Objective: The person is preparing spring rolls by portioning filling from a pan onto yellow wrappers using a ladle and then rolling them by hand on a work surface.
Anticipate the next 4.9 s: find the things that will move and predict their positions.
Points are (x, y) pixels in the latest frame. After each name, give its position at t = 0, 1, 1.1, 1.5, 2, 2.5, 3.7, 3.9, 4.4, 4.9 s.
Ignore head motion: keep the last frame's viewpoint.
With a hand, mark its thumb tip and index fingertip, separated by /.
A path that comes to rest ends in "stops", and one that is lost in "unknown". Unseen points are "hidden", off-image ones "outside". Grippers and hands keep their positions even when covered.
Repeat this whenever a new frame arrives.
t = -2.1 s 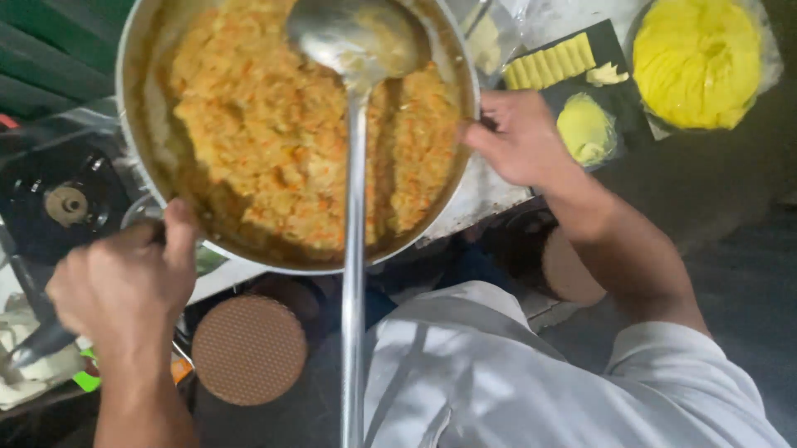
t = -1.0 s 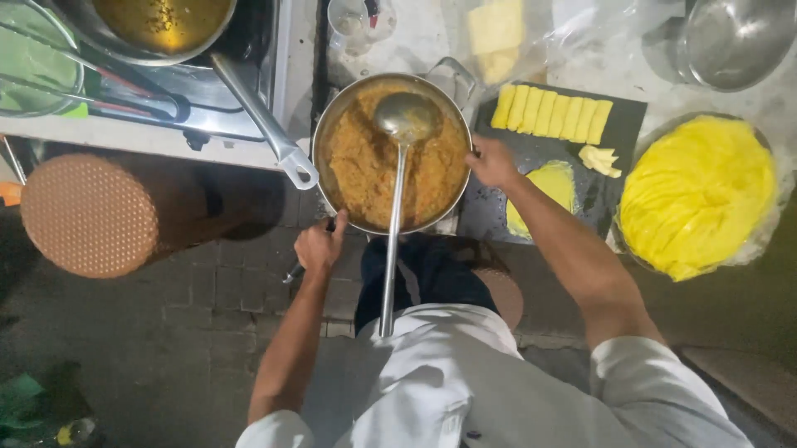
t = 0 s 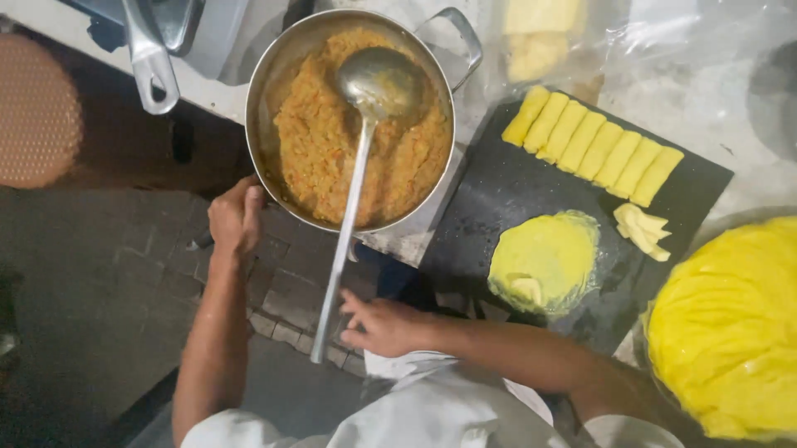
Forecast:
steel pan of orange filling: (350, 121) (379, 169) (379, 167) (376, 175) stops
lump of orange filling: hidden hidden hidden hidden hidden hidden (556, 299) (546, 309) (571, 306) (552, 303)
left hand: (252, 189)/(257, 178) (321, 289)/(306, 272) (321, 288)/(304, 269) (320, 296)/(290, 264) (313, 286)/(292, 270) (304, 282)/(289, 271) (523, 303)/(535, 290) (522, 296)/(531, 290) (518, 303)/(522, 303) (515, 307)/(520, 312)
right hand: (346, 333)/(345, 294) (446, 298)/(430, 258) (445, 278)/(429, 239) (448, 253)/(427, 226) (449, 258)/(436, 242) (441, 264)/(429, 254) (564, 304)/(567, 291) (544, 317)/(556, 300) (571, 314)/(582, 302) (554, 309)/(561, 300)

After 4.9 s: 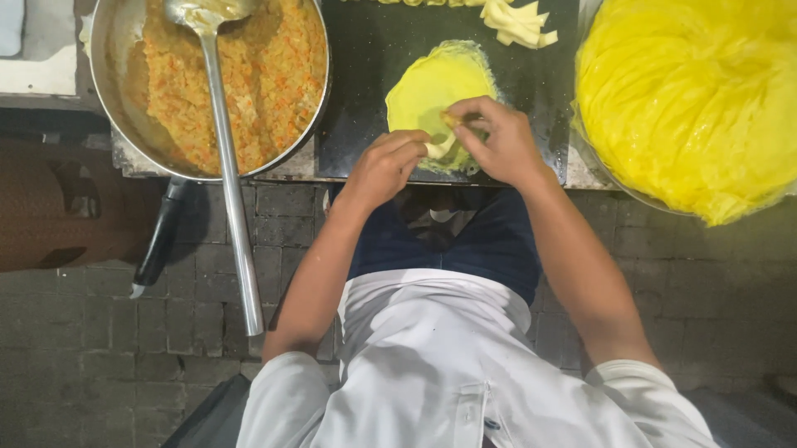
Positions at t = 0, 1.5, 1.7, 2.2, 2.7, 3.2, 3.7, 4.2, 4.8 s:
lump of orange filling: (450, 121) (439, 143) (437, 140) hidden hidden hidden (438, 138) (453, 142) (437, 140)
left hand: (424, 155)/(429, 155) (434, 155)/(434, 142) (431, 147)/(432, 140) (425, 148)/(429, 144) (427, 145)/(431, 140) (412, 147)/(414, 149) (434, 153)/(430, 140) (446, 161)/(455, 142) (430, 164)/(430, 139)
right hand: (457, 127)/(455, 110) (447, 155)/(446, 141) (449, 146)/(447, 138) (402, 118)/(390, 109) (328, 106)/(330, 102) (324, 92)/(315, 77) (458, 141)/(453, 131) (462, 157)/(465, 119) (462, 148)/(452, 136)

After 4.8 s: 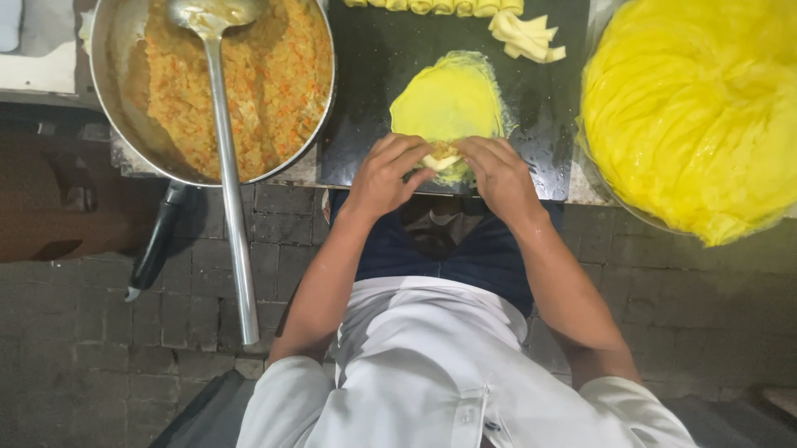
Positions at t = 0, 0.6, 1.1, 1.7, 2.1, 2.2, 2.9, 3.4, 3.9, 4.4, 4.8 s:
left hand: (434, 174)/(434, 150) (428, 166)/(431, 150) (427, 168)/(431, 151) (436, 169)/(439, 153) (433, 171)/(441, 142) (434, 171)/(441, 146) (427, 163)/(428, 159) (428, 157)/(434, 149) (416, 163)/(416, 151) (390, 150)/(399, 141) (415, 156)/(418, 146)
right hand: (466, 159)/(457, 147) (440, 172)/(440, 146) (447, 169)/(440, 128) (444, 168)/(455, 131) (451, 166)/(466, 124) (451, 167)/(465, 124) (416, 145)/(419, 133) (312, 147)/(303, 134) (322, 144)/(323, 131) (408, 105)/(386, 106) (431, 148)/(425, 139)

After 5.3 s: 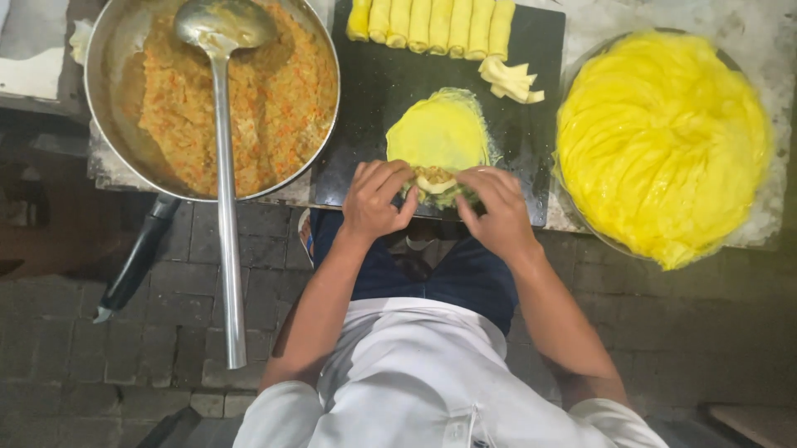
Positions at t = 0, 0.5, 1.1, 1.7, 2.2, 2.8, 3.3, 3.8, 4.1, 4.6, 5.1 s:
left hand: (418, 185)/(417, 178) (428, 208)/(423, 201) (439, 195)/(430, 196) (440, 192)/(442, 186) (442, 170)/(443, 167) (432, 155)/(432, 141) (420, 183)/(421, 160) (415, 171)/(417, 163) (432, 183)/(443, 175) (434, 182)/(448, 147) (439, 140)/(438, 113)
right hand: (458, 195)/(453, 175) (445, 206)/(447, 200) (444, 207)/(451, 198) (448, 188)/(455, 185) (458, 163)/(460, 165) (442, 182)/(443, 162) (466, 190)/(477, 170) (471, 177)/(472, 173) (441, 188)/(446, 175) (442, 180)/(450, 153) (450, 163)/(472, 137)

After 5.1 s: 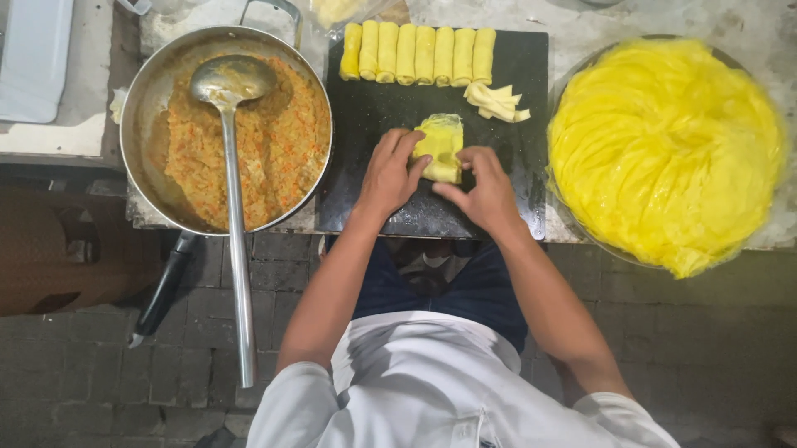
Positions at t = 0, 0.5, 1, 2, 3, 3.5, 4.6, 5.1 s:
yellow spring roll wrapper: (438, 151) (438, 146) (441, 145) (437, 156) (445, 157) (438, 166) (490, 175) hidden
left hand: (429, 161)/(425, 137) (432, 173)/(430, 155) (439, 146)/(437, 137) (430, 171)/(428, 153) (435, 176)/(436, 152) (428, 178)/(416, 151) (415, 283)/(423, 270) (461, 257)/(463, 248)
right hand: (440, 182)/(459, 156) (449, 156)/(456, 155) (445, 155)/(445, 144) (446, 163)/(442, 151) (452, 164)/(449, 144) (439, 183)/(432, 150) (498, 186)/(490, 151) unknown

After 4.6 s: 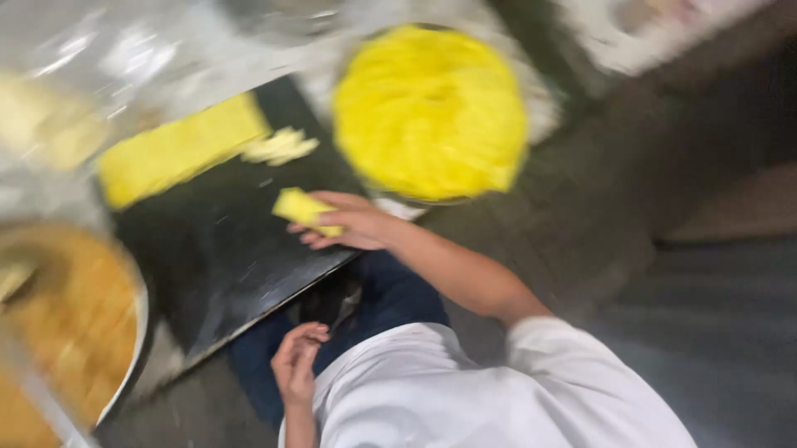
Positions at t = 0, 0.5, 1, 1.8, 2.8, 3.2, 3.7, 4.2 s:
yellow spring roll wrapper: (308, 212) hidden hidden (297, 185) (175, 205) stops
bunch of pale cheese strips: (280, 147) (280, 147) (280, 147) (280, 147) (280, 147) (275, 141) (317, 154) (317, 154)
empty steel bowl: (277, 21) (277, 21) (277, 21) (277, 21) (277, 21) (277, 21) (277, 21) outside
left hand: (312, 342)/(316, 325) (346, 288)/(344, 279) (348, 295)/(343, 287) (341, 282)/(341, 280) (326, 295)/(329, 292) (328, 292)/(331, 288) (336, 287)/(338, 285) (334, 281)/(329, 276)

